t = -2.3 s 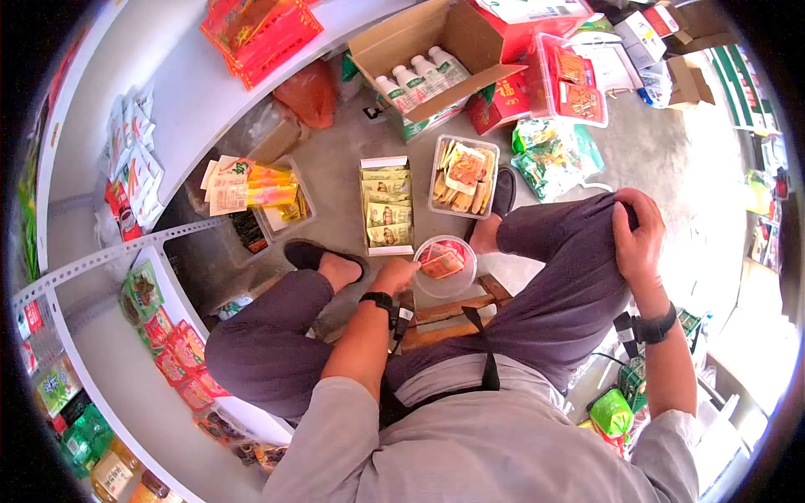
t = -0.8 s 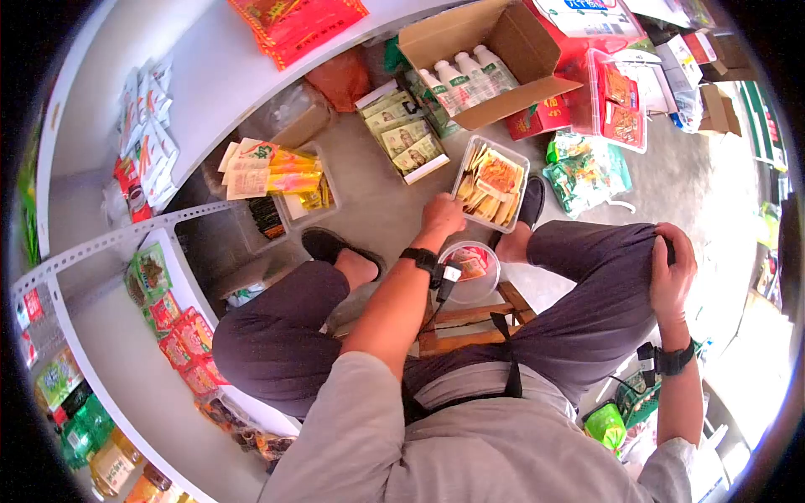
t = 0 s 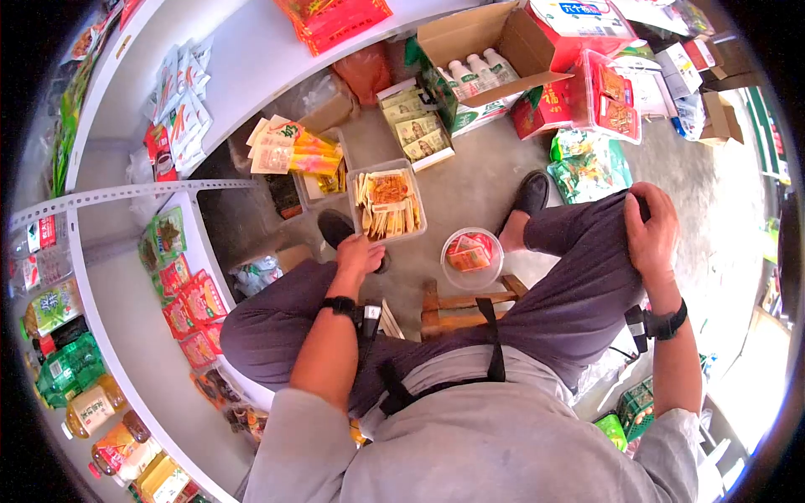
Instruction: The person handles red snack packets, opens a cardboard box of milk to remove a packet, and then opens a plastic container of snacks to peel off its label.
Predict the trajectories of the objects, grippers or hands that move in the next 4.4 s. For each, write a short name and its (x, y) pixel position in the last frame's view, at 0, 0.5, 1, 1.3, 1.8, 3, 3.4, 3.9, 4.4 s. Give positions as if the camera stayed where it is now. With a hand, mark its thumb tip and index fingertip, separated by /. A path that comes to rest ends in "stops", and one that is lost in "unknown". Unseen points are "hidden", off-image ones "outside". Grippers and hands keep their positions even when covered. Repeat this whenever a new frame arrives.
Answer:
left hand: (365, 234)/(369, 236) (387, 243)/(385, 241) (383, 241)/(386, 240) (385, 249)/(383, 248) (394, 252)/(393, 257) (391, 268)/(389, 272) (396, 258)/(393, 263) (370, 240)/(373, 245) (319, 211)/(316, 217)
right hand: (634, 197)/(636, 193) (633, 194)/(634, 185) (629, 191)/(630, 181) (630, 192)/(632, 182) (632, 192)/(633, 183) (631, 192)/(633, 185) (628, 192)/(630, 184) (609, 196)/(614, 189) (622, 194)/(620, 185)

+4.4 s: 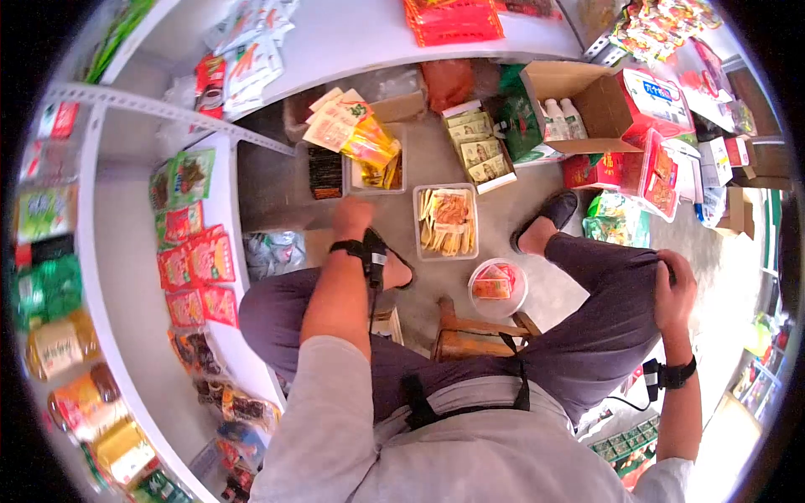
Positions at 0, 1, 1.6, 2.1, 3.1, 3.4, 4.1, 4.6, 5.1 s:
clear rectangular tub of yellow snack packets: (447, 221) (447, 221) (445, 221) (439, 201) (421, 154) stops
clear rectangular tub of red snack packets: (658, 175) (658, 175) (658, 175) (658, 175) (658, 175) (659, 177) (664, 208) (561, 249) (434, 245)
left hand: (365, 201)/(357, 206) (330, 185)/(324, 191) (427, 240)/(425, 251) (421, 228)/(437, 228) (449, 244)/(450, 247) (439, 293)/(434, 290) (468, 291)/(460, 288) (487, 296)/(477, 286) (307, 249)/(301, 237)
right hand: (664, 264)/(663, 256) (660, 224)/(656, 219) (654, 222)/(654, 217) (660, 231)/(659, 224) (687, 226)/(682, 227) (675, 206)/(671, 198) (683, 231)/(674, 215) (604, 253)/(587, 235) (453, 237)/(457, 231)

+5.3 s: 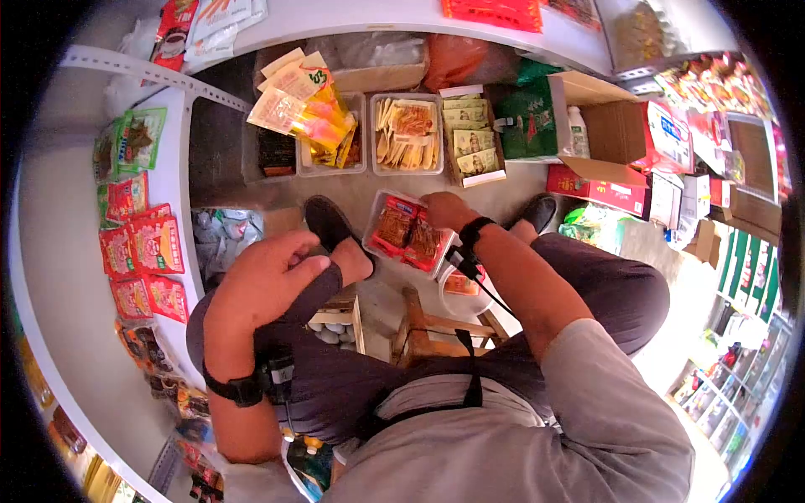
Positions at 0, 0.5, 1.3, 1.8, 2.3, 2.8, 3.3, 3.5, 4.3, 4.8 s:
clear rectangular tub of red snack packets: (409, 233) (403, 211) (403, 211) (403, 211) (403, 212) (441, 229) (435, 232) (434, 232) (440, 233) (440, 234)
round clear tub with red packets: (463, 289) (463, 289) (538, 197) stops
left hand: (315, 260)/(307, 243) (343, 234)/(337, 206) (418, 220)/(404, 201) (407, 221)/(390, 205) (361, 237)/(349, 216) (355, 244)/(346, 223) (372, 234)/(361, 214) (379, 233)/(367, 212) (381, 233)/(364, 214) (371, 236)/(354, 216)
right hand: (423, 214)/(421, 205) (476, 254)/(483, 241) (537, 220)/(530, 220) (463, 228)/(462, 234) (434, 223)/(444, 224) (468, 236)/(474, 236) (463, 257)/(467, 253) (462, 247)/(462, 244) (469, 238)/(477, 235) (466, 240)/(470, 235)

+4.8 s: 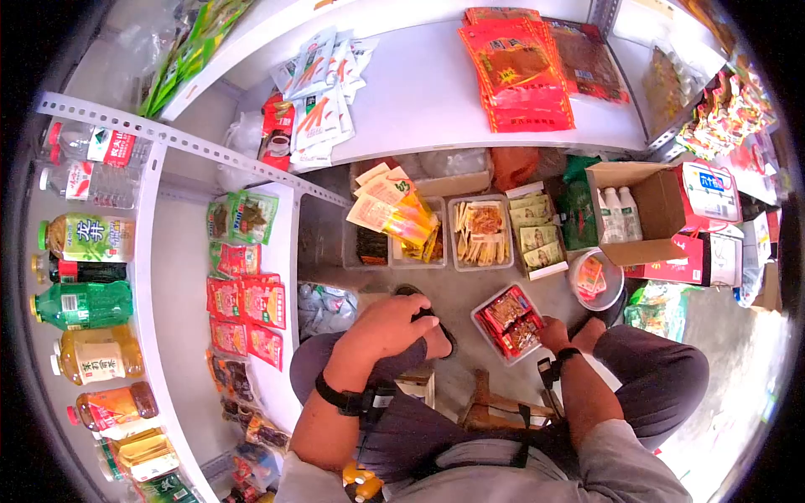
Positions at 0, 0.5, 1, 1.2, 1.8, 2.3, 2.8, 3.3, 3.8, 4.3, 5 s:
left hand: (433, 322)/(423, 307) (436, 322)/(426, 306) (439, 322)/(430, 312) (443, 321)/(434, 309) (454, 340)/(441, 327) (433, 340)/(419, 332) (442, 336)/(428, 324) (437, 339)/(422, 328) (307, 319)/(313, 311) (405, 329)/(404, 327) (353, 304)/(349, 304)
right hand: (533, 327)/(537, 322) (527, 336)/(533, 337) (532, 334)/(537, 337) (537, 337)/(541, 340) (607, 318)/(603, 303) (700, 351)/(698, 349) (700, 350)/(699, 350) (699, 356)/(699, 354) (704, 344)/(700, 350) (701, 345)/(699, 353) (696, 340)/(694, 351)

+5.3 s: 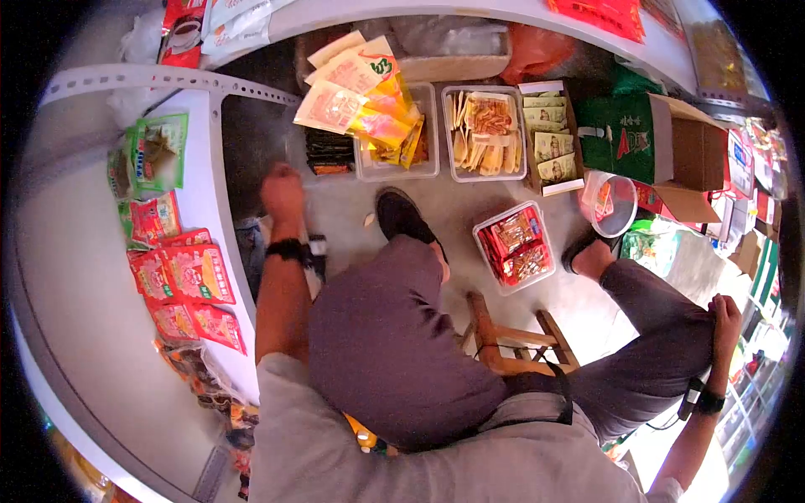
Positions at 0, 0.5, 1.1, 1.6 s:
left hand: (286, 173)/(284, 175) (297, 155)/(285, 134) (277, 149)/(269, 145) (281, 147)/(270, 153)

